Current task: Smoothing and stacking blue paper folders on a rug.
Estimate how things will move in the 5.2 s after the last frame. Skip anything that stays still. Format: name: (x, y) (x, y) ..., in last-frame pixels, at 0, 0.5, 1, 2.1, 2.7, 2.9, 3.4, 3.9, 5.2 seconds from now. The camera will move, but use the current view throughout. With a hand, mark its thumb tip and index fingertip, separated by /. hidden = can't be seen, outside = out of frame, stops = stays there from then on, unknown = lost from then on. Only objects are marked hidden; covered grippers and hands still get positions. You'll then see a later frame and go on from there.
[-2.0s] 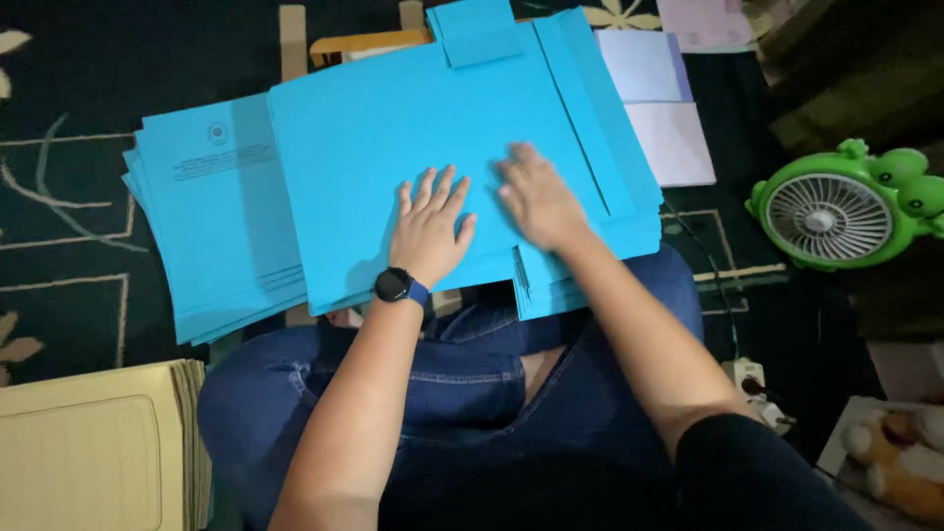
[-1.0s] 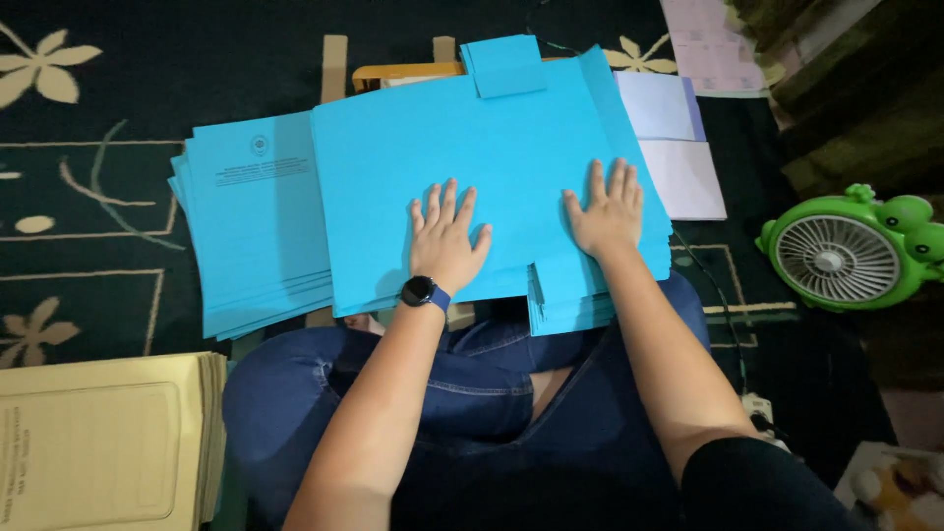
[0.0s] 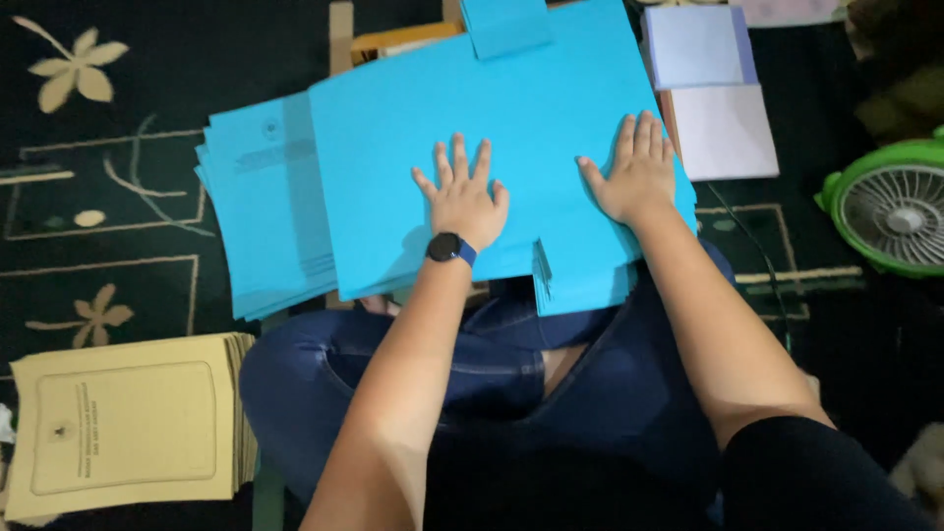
blue paper folder: (494, 150) (462, 142) (469, 144) (452, 147) (466, 167) (459, 152) (457, 142) (458, 149) (499, 109)
left hand: (494, 186)/(484, 144) (504, 186)/(484, 142) (504, 185)/(484, 142) (507, 181)/(481, 139) (523, 199)/(480, 149) (525, 198)/(481, 148) (523, 196)/(481, 144) (519, 186)/(482, 140) (528, 45)/(509, 6)
right hand: (581, 160)/(629, 122) (564, 72)/(595, 31) (591, 83)/(606, 48) (570, 56)/(583, 19) (491, 105)/(525, 62) (477, 78)/(506, 32) (475, 67)/(465, 35) (525, 65)/(546, 25) (560, 199)/(586, 154)

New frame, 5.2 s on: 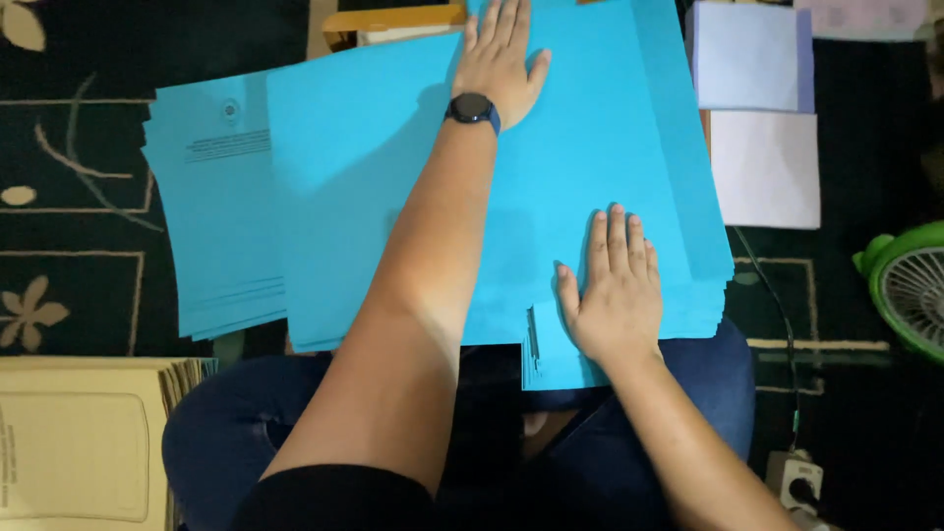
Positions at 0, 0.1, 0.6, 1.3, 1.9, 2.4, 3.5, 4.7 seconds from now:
blue paper folder: (494, 180) (486, 186) (438, 241) (367, 248) stops
blue paper folder: (224, 184) (224, 184) (224, 184) (224, 184) (222, 184) (229, 181) (580, 104) (583, 151)
left hand: (546, 50)/outside (529, 63)/(509, 13) (384, 207)/(380, 167) (182, 273)/(182, 272) (162, 283)/(165, 282) (164, 264)/(157, 262) (443, 291)/(434, 253) (491, 294)/(490, 234)
right hand: (563, 267)/(602, 213) (563, 267)/(602, 213) (556, 269)/(596, 217) (247, 297)/(263, 258) (276, 285)/(299, 238) (266, 290)/(294, 237) (672, 225)/(683, 189) (671, 237)/(707, 222)

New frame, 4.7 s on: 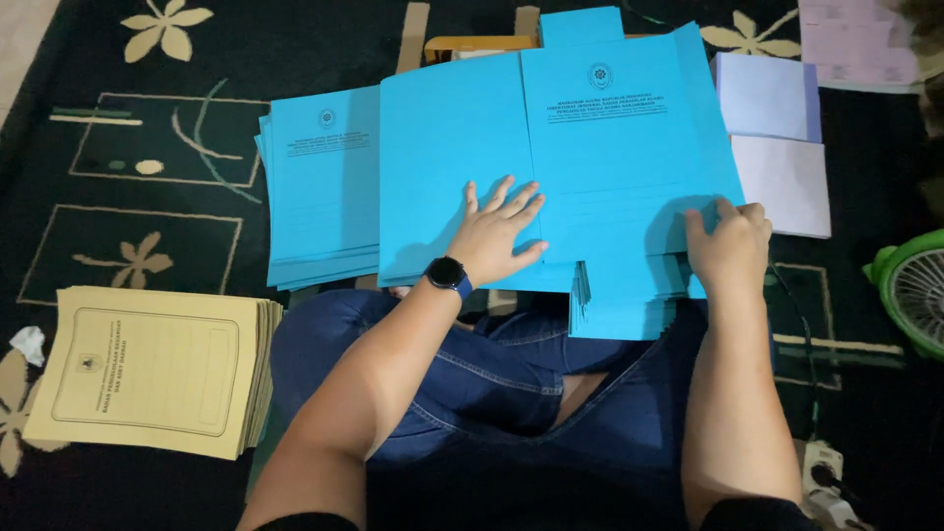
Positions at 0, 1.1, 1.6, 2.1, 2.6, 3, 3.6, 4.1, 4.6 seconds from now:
blue paper folder: (619, 152) (536, 148) (540, 156) (525, 160) (526, 167) (528, 168) stops
left hand: (543, 245)/(544, 199) (354, 132)/(432, 119) (410, 177)/(382, 142) (507, 207)/(500, 168) (508, 211)/(502, 171) (414, 170)/(367, 157) (487, 189)/(462, 147) (541, 218)/(530, 183) (538, 219)/(537, 186)
right hand: (692, 214)/(722, 207) (529, 247)/(525, 213) (537, 252)/(529, 213) (524, 195)/(528, 152) (525, 143)/(532, 110) (671, 184)/(718, 158) (677, 201)/(709, 187) (676, 195)/(715, 170) (696, 182)/(721, 163)

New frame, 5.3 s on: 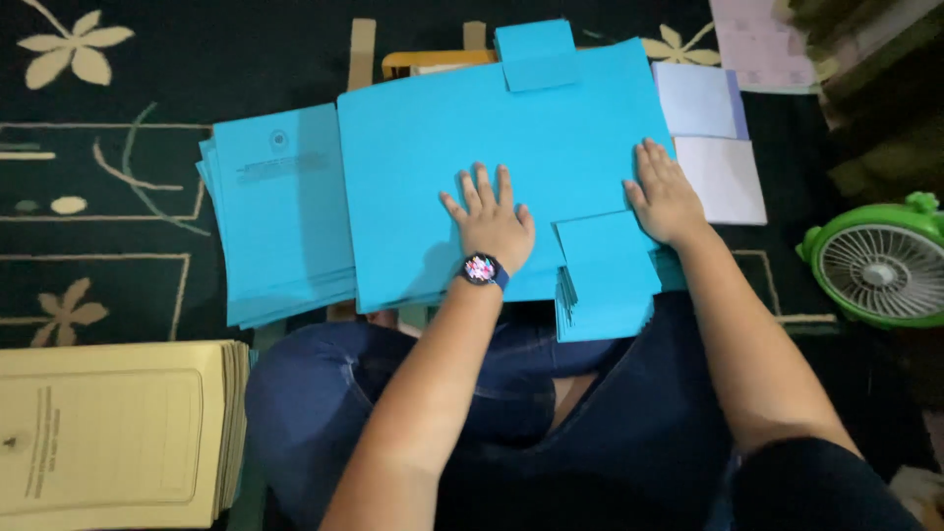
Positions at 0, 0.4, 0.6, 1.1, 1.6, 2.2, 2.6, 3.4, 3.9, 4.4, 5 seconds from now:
right hand: (626, 183)/(638, 149) (604, 124)/(615, 91) (597, 106)/(609, 75) (636, 188)/(643, 151) (594, 88)/(600, 48) (629, 224)/(612, 142) (556, 253)/(556, 201) (542, 147)/(598, 126) (502, 86)/(560, 72) (483, 96)/(486, 61) (586, 113)/(629, 87)

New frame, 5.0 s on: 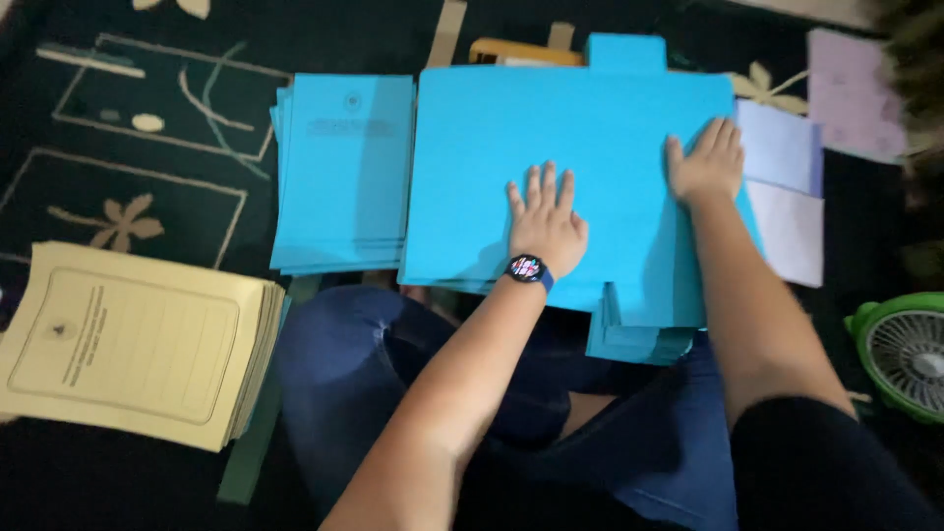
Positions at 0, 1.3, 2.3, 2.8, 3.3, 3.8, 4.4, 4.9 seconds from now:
left hand: (574, 214)/(568, 174) (587, 111)/(577, 79) (570, 225)/(568, 189) (564, 253)/(566, 218) (564, 248)/(566, 210) (564, 241)/(565, 205) (396, 155)/(398, 131) (285, 220)/(291, 221)
right hand: (669, 139)/(718, 121) (675, 213)/(728, 191) (672, 221)/(725, 200) (673, 220)/(720, 196) (575, 123)/(589, 88) (651, 142)/(689, 118) (586, 233)/(613, 219) (364, 248)/(351, 233)

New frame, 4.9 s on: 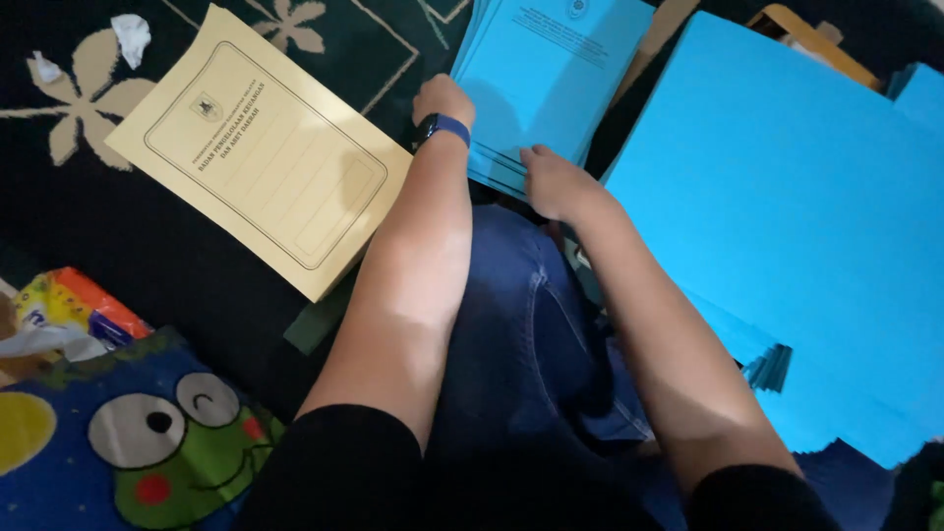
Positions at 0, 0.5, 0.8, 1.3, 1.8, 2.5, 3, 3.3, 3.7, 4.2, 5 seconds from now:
blue paper folder: (546, 71) (544, 67) (544, 65) (546, 64) outside (866, 245) (826, 226) (853, 236) (858, 237) (831, 230) (839, 254)
left hand: (453, 100)/(455, 103) (449, 107)/(453, 109) (442, 106)/(448, 109) (457, 99)/(458, 104) outside (786, 285)/(790, 246) (779, 302)/(777, 249) (747, 265)/(734, 232) (784, 293)/(797, 251) (777, 286)/(790, 244) (789, 273)/(834, 236)
right hand: (536, 173)/(523, 149) (537, 189)/(533, 173) (539, 187)/(531, 171) (534, 179)/(531, 157) (636, 155)/(682, 118) (928, 379)/outside (903, 356)/(919, 335) (921, 361)/(938, 352) (916, 361)/(940, 353) (893, 354)/(912, 347) (926, 368)/(940, 345)

